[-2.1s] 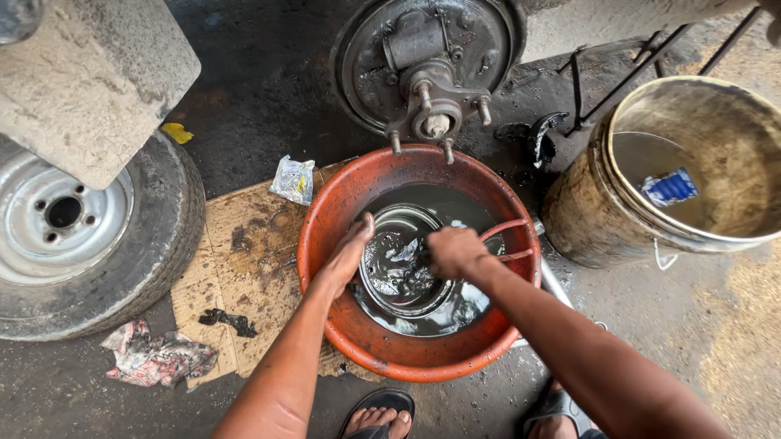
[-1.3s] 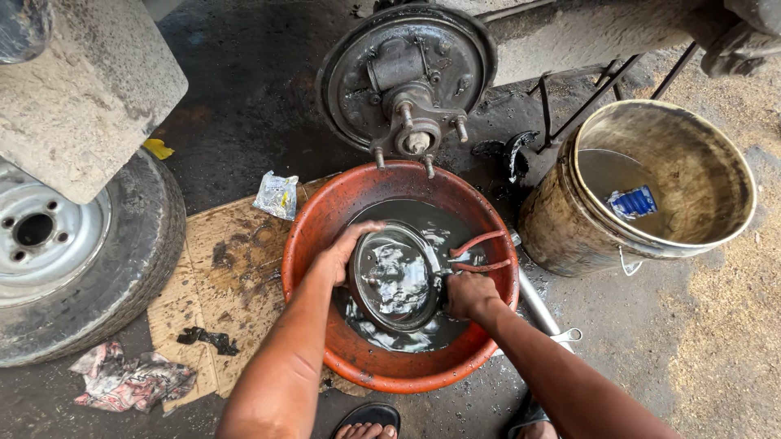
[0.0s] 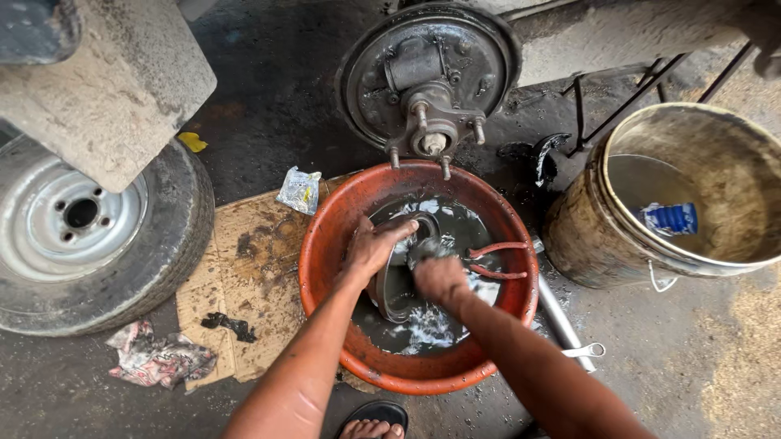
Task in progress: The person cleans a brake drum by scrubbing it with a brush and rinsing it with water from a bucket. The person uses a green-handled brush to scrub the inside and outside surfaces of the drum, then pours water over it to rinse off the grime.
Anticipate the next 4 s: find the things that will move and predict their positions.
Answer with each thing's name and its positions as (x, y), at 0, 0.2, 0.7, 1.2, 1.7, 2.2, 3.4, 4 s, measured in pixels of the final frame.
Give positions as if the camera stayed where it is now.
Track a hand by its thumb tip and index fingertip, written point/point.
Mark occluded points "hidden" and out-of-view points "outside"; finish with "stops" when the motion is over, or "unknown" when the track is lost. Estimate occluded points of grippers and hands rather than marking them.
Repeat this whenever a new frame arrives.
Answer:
metal brake drum: (403, 268) (402, 267) (405, 265) (400, 265) (400, 268) (406, 267) (405, 255) (395, 252)
small dark scrubbing pad: (425, 252) (413, 264) (417, 262) (422, 263) (426, 263) (432, 263) (465, 276) (489, 237)
left hand: (415, 227)/(366, 220) (412, 225)/(377, 218) (417, 227)/(373, 220) (415, 225)/(363, 217) (412, 229)/(379, 227) (413, 245)/(386, 228) (383, 241)/(366, 207) (334, 242)/(370, 216)
right hand: (421, 278)/(424, 276) (417, 278)/(422, 276) (420, 280)/(428, 277) (390, 287)/(383, 288) (382, 286)/(386, 291) (433, 264)/(443, 265) (473, 277)/(480, 272) (489, 241)/(489, 255)

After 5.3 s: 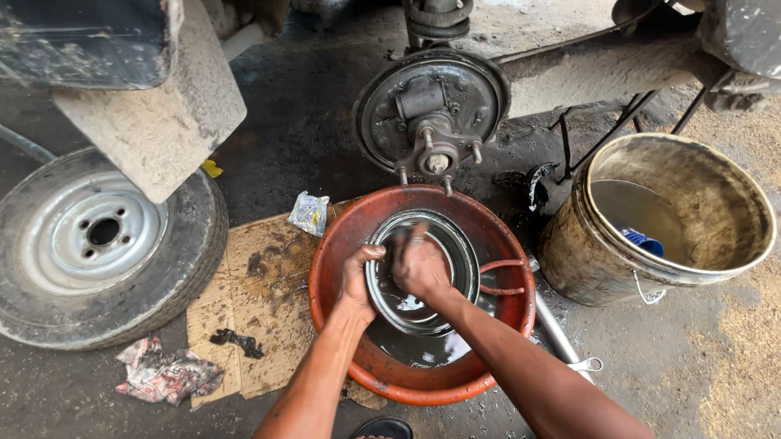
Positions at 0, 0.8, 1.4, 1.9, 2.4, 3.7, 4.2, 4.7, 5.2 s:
metal brake drum: (422, 272) (412, 279) (403, 287) (397, 282) (390, 282) (391, 281) (392, 285) stops
small dark scrubbing pad: (403, 244) (414, 293) (447, 303) (429, 256) (425, 270) (392, 260) (407, 242) (417, 336) (400, 324)
left hand: (376, 251)/(389, 252) (419, 270)/(395, 240) (414, 281)/(386, 250) (396, 276)/(375, 251) (392, 274)/(370, 250) (382, 241)/(368, 256) (393, 248)/(372, 251) (404, 249)/(361, 246) (394, 250)/(371, 257)
right hand: (398, 239)/(420, 235) (414, 295)/(417, 293) (453, 304)/(460, 294) (426, 252)/(445, 235) (424, 264)/(437, 247) (391, 261)/(393, 253) (409, 234)/(406, 235) (412, 337)/(415, 333) (394, 319)/(394, 313)

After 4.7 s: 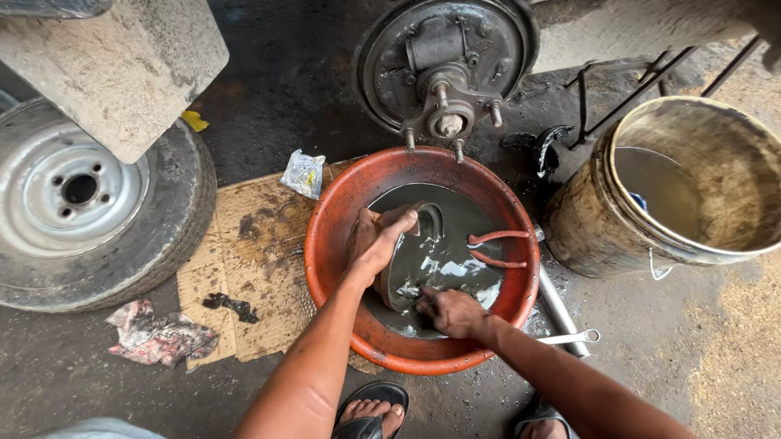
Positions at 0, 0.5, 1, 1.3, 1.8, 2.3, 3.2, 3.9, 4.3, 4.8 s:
metal brake drum: (408, 256) (404, 256) (404, 258) (401, 263) (402, 252) (390, 255) (394, 256) (399, 256) (398, 261) (399, 251)
small dark scrubbing pad: (423, 305) (406, 293) (402, 258) (413, 295) (412, 280) (395, 280) (417, 280) (420, 261) (413, 282) (406, 280)
left hand: (416, 217)/(369, 210) (406, 218)/(379, 222) (405, 221)/(382, 226) (406, 226)/(380, 229) (398, 240)/(370, 217) (396, 225)/(360, 217) (402, 220)/(371, 216) (405, 215)/(379, 213) (394, 212)/(350, 211) (403, 254)/(374, 208)
right hand: (419, 307)/(421, 302) (401, 288)/(400, 281) (405, 257)/(392, 270) (411, 288)/(411, 288) (417, 291)/(416, 295) (398, 279)/(391, 282) (409, 278)/(417, 266) (423, 262)/(427, 256) (411, 288)/(412, 286) (400, 281)/(398, 286)

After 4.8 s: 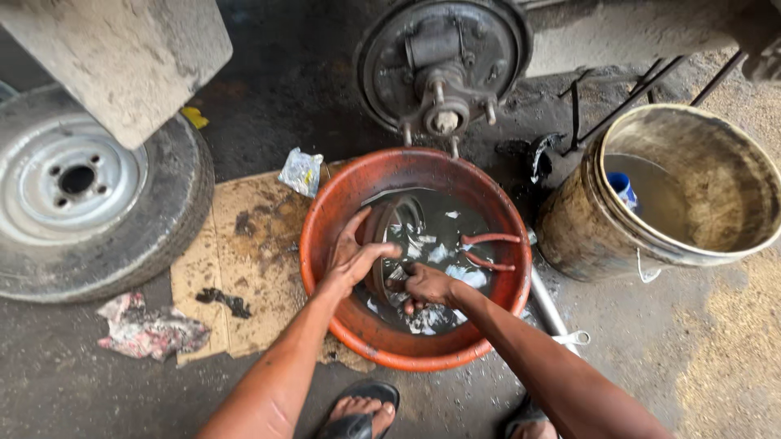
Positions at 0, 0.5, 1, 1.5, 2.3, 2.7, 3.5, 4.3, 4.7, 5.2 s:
small dark scrubbing pad: (398, 279) (407, 252) (418, 286) (411, 219) (422, 245) (451, 251) hidden hidden hidden hidden
green-handled brush: hidden hidden hidden hidden hidden hidden hidden (458, 215) (447, 208) (440, 214)
left hand: (395, 253)/(367, 207) (395, 221)/(379, 215) (395, 219)/(380, 218) (396, 224)/(380, 212) (387, 235)/(377, 215) (383, 232)/(380, 213) (380, 238)/(371, 213) (386, 223)/(370, 212) (377, 212)/(377, 211) (377, 214)/(378, 214)
right hand: (392, 280)/(389, 286) (417, 260)/(414, 251) (422, 289)/(426, 270) (414, 222)/(428, 203) (419, 243)/(431, 241) (453, 277)/(465, 241) (454, 301)/(464, 282) (468, 213)/(456, 216) (456, 204)/(454, 213) (453, 205)/(441, 210)

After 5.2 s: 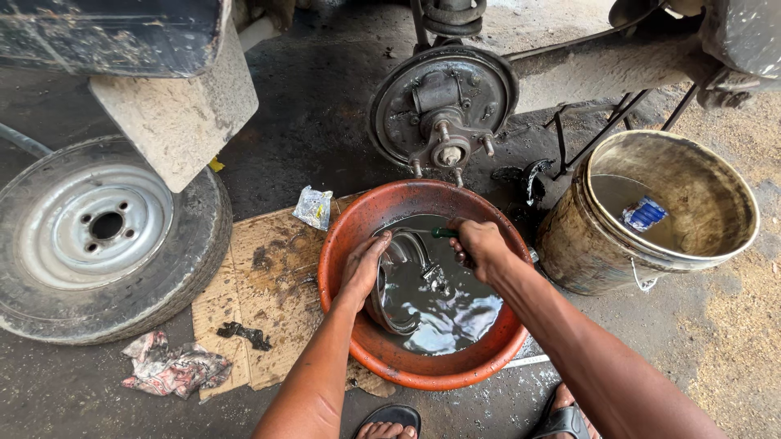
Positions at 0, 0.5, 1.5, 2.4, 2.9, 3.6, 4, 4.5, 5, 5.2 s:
green-handled brush: (444, 233) (416, 269) hidden hidden (450, 309) (454, 281) (457, 266) (452, 312) (451, 258) (452, 254)
left hand: (387, 236)/(386, 238) (376, 233)/(376, 235) (396, 240)/(383, 238) (394, 243)/(383, 239) (395, 258)/(376, 237) (389, 259)/(378, 239) (392, 257)/(375, 238) stops
right hand: (455, 224)/(444, 229) (423, 264)/(420, 280) (444, 337)/(446, 332) (454, 327)/(459, 329) (456, 319)/(456, 310) (459, 238)/(466, 243) (470, 272)/(453, 253) (453, 321)/(456, 317) (458, 262)/(467, 268) (471, 261)/(466, 261)

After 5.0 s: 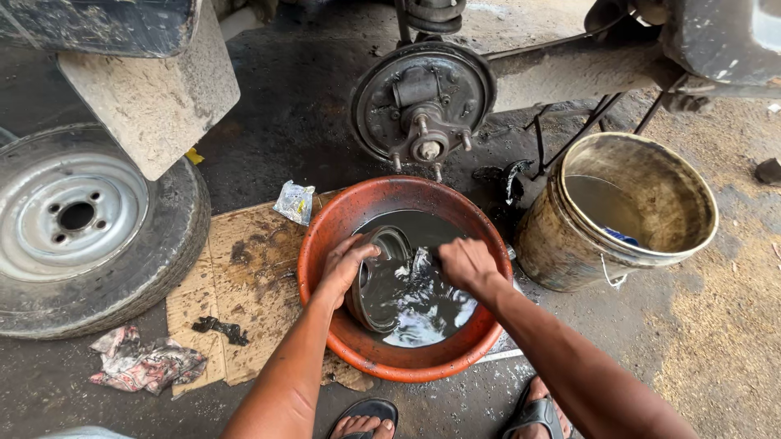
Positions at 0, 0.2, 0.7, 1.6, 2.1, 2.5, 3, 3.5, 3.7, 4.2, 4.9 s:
green-handled brush: (434, 256) (435, 252) (432, 309) (435, 291) (439, 283) (425, 300) (399, 291) (446, 219) (448, 227) (421, 232) (410, 261)
left hand: (376, 253)/(361, 235) (376, 251)/(360, 234) (380, 246)/(369, 234) (376, 252)/(360, 235) (379, 252)/(367, 236) (380, 247)/(362, 235) (381, 238)/(374, 239) (377, 235)/(367, 239) (378, 236)/(366, 239) (370, 234)/(366, 239) (358, 235)/(361, 240)
right hand: (441, 261)/(450, 267) (454, 260)/(449, 260) (426, 324)/(427, 318) (452, 292)/(437, 282) (449, 287)/(444, 282) (427, 318)/(437, 305) (396, 278)/(388, 284) (455, 204)/(452, 208) (452, 216)/(449, 220) (413, 235)/(412, 229) (396, 260)/(399, 261)

